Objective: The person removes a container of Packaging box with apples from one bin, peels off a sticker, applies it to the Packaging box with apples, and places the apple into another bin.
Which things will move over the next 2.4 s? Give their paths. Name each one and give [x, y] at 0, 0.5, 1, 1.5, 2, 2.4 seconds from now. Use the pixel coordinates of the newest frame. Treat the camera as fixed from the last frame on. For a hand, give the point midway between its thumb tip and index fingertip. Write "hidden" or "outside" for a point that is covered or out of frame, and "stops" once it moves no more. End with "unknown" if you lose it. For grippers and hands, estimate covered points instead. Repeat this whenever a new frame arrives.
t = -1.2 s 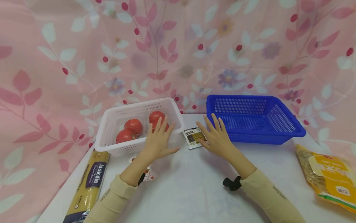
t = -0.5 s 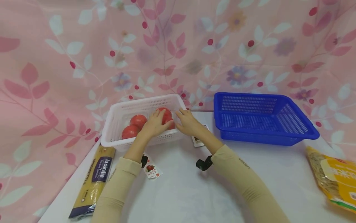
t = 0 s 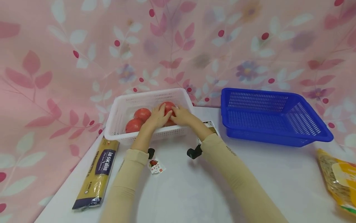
clear plastic box of red fruit: [169, 113] [168, 112] [169, 112] [169, 111] [166, 105] [174, 92]
left hand: [167, 108] [164, 108] [164, 108] [164, 108] [161, 100] [170, 88]
right hand: [170, 112] [170, 107] [171, 106] [170, 106] [169, 100] [178, 87]

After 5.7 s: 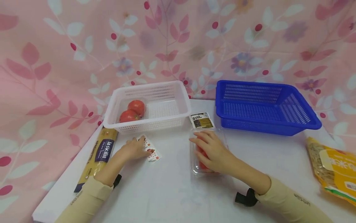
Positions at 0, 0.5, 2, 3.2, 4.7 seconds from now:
white sticker backing strip: [149, 149] [152, 150] [196, 142] [193, 152] [181, 149]
fruit label sticker: [145, 143] [150, 144] [196, 133] [201, 135] [212, 129]
left hand: [146, 146] [150, 145] [197, 146] [200, 144] [183, 146]
right hand: [192, 147] [183, 150] [199, 144] [203, 145] [218, 137]

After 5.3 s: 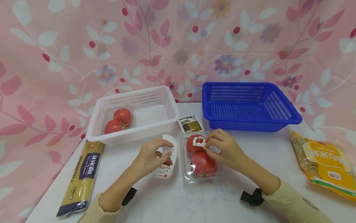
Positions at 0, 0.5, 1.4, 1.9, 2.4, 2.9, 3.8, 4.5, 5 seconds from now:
white sticker backing strip: [167, 156] [163, 159] [160, 170] stops
fruit label sticker: [200, 141] [200, 145] [200, 145] stops
left hand: [171, 152] [166, 155] [180, 147] [198, 148] [202, 152] [202, 152] [199, 157] [194, 160] [198, 169]
right hand: [205, 150] [205, 154] [205, 156] [206, 157] [204, 156] [200, 155] [199, 171] [204, 174] [205, 166]

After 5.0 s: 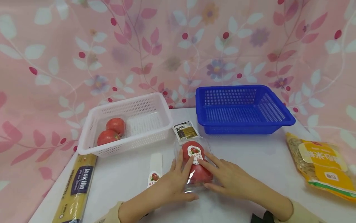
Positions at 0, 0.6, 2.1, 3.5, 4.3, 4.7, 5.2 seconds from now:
clear plastic box of red fruit: [196, 165] [199, 165] [245, 110] [253, 112] stops
fruit label sticker: [195, 155] [198, 155] [247, 102] [252, 103] stops
left hand: [194, 176] [199, 178] [247, 119] [257, 108] [256, 113] stops
right hand: [200, 173] [202, 174] [250, 121] [259, 107] [257, 111] stops

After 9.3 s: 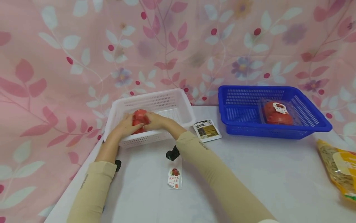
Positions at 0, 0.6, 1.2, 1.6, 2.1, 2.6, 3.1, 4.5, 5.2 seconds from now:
clear plastic box of red fruit: [139, 121] [140, 121] [140, 121] [141, 120] [141, 118] [154, 109] [173, 104] [217, 151] [215, 161]
left hand: [136, 119] [138, 118] [139, 117] [139, 116] [139, 112] [152, 104] [170, 100] [214, 162] [209, 171]
right hand: [141, 123] [141, 121] [141, 119] [141, 119] [141, 115] [152, 105] [172, 100] [226, 156] [224, 166]

